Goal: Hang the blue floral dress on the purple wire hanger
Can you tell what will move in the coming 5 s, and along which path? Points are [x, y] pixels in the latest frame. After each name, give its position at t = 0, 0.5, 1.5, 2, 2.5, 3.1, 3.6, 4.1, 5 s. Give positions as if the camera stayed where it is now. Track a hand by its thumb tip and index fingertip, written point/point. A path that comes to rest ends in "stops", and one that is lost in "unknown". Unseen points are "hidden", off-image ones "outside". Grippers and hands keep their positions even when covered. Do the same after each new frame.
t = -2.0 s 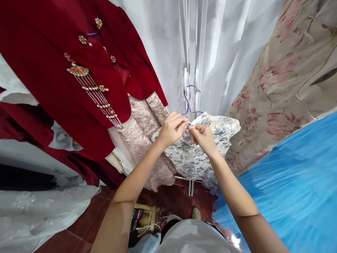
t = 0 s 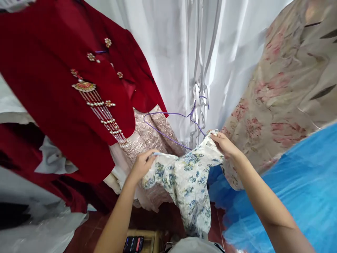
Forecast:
white dress with blue flowers: [189, 179] [190, 151] [159, 189] [178, 169] [190, 158] [199, 162] [206, 167] [201, 169] [195, 158]
purple wire hanger: [182, 125] [189, 124] hidden hidden [208, 132] stops
left hand: [156, 158]/[159, 154] [159, 116]/[163, 112] unknown
right hand: [207, 136]/[209, 140] [214, 134]/[212, 137] outside/[141, 193] [197, 226]/[186, 205] [196, 175]/[194, 176] [202, 183]/[205, 190] [207, 148]/[205, 155] [205, 138]/[205, 146] [193, 179]/[197, 186]

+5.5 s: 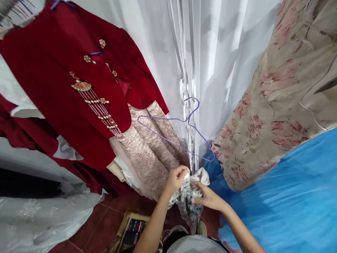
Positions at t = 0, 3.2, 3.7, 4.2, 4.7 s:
white dress with blue flowers: [190, 191] [187, 170] [183, 156] [184, 156] [189, 157]
purple wire hanger: [182, 134] hidden [176, 128] stops
right hand: [193, 200]/[191, 188] [197, 179]/[199, 179] [185, 172]/[188, 175] [182, 177]/[185, 183] [186, 151]/[190, 161]

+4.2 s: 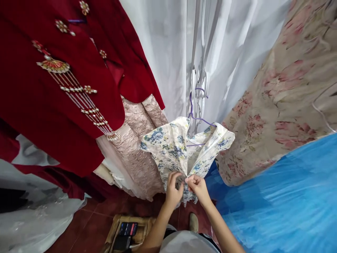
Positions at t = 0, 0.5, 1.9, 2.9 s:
white dress with blue flowers: [185, 155] [192, 156] [189, 150] [213, 193]
left hand: [179, 179]/[178, 175] [191, 184]/[188, 189] unknown
right hand: [185, 178]/[188, 183] [194, 151]/[198, 162] [183, 168]/[187, 173] [234, 155]/[235, 156]

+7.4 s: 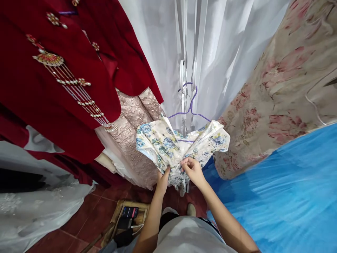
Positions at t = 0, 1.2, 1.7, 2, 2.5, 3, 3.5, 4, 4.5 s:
white dress with blue flowers: [180, 149] [184, 154] [182, 170] [179, 170] [180, 152] [167, 193] [185, 201] [174, 182] [170, 168]
purple wire hanger: [190, 122] [190, 122] [190, 122] [190, 122] [190, 122] [190, 122] [190, 122] [190, 122] [201, 131]
right hand: [180, 161]/[182, 166] [181, 142]/[183, 152] [187, 133]/[188, 140] [185, 134]/[188, 141] [176, 162]/[179, 168] [168, 181]/[170, 177] [209, 178]/[207, 178] [185, 149]/[183, 144] [191, 152]/[189, 146]

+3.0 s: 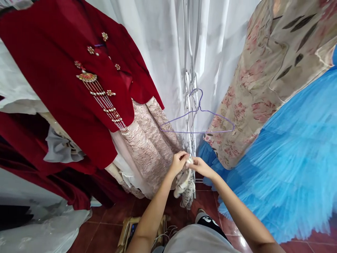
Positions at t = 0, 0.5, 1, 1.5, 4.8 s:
white dress with blue flowers: [185, 179] [203, 182] [192, 165] [186, 156] [192, 146]
purple wire hanger: [198, 119] [198, 119] [198, 119] [207, 119] [176, 114]
left hand: [190, 156]/[189, 159] [186, 172]/[187, 175] [174, 139]/[178, 139] [185, 122]/[187, 119] unknown
right hand: [185, 168]/[185, 167] [219, 155]/[217, 158] [195, 138]/[192, 136] [200, 140]/[197, 136] [191, 166]/[193, 175]

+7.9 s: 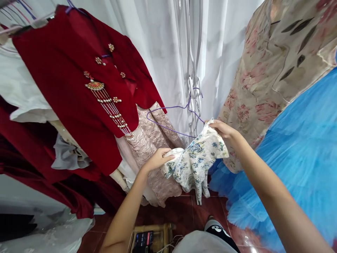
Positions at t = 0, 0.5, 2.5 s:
white dress with blue flowers: [196, 160] [191, 141] [193, 152]
purple wire hanger: [182, 118] [186, 114] [196, 120]
left hand: [174, 156]/[174, 157] [153, 119]/[156, 117] unknown
right hand: [206, 126]/[207, 125] [210, 122]/[212, 124] [204, 173]/[202, 172]

